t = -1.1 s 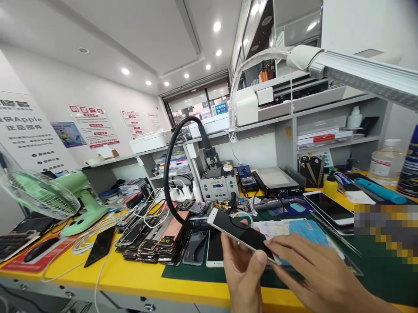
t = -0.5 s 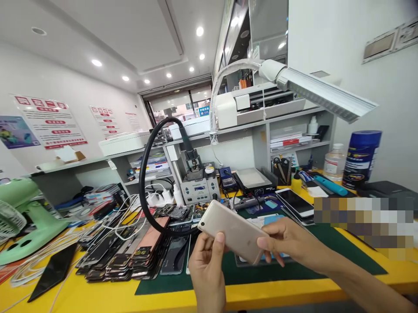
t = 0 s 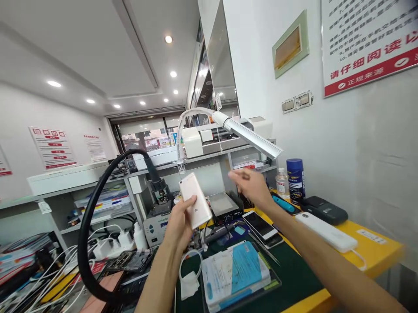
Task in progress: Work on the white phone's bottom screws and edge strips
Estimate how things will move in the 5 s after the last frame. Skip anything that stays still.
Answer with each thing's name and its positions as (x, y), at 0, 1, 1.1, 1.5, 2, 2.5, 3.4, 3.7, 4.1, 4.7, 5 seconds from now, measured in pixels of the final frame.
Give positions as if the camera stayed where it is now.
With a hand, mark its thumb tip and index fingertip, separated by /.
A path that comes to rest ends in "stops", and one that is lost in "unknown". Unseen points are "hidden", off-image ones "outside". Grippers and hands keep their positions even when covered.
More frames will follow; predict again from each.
white phone with gold back: (195, 200) hidden hidden hidden (198, 181) (200, 223) (199, 245) (190, 250) (183, 254) (137, 257) (137, 260)
SIM ejector pin on white cord: (221, 150) (210, 150) (210, 150) (210, 151) (211, 151) (217, 152) stops
small SIM card tray: hidden hidden hidden hidden hidden hidden (208, 224) (205, 226) (203, 231) (191, 265) (181, 281)
right hand: (228, 176)/(229, 184) (207, 148)/(205, 151) (207, 148)/(206, 151) (207, 149)/(206, 151) (210, 157)/(209, 160) (205, 203)/(207, 208) (208, 221)/(209, 225) (207, 222)/(209, 228) (205, 226)/(208, 234) (192, 261)/(197, 267) (183, 279)/(186, 281)

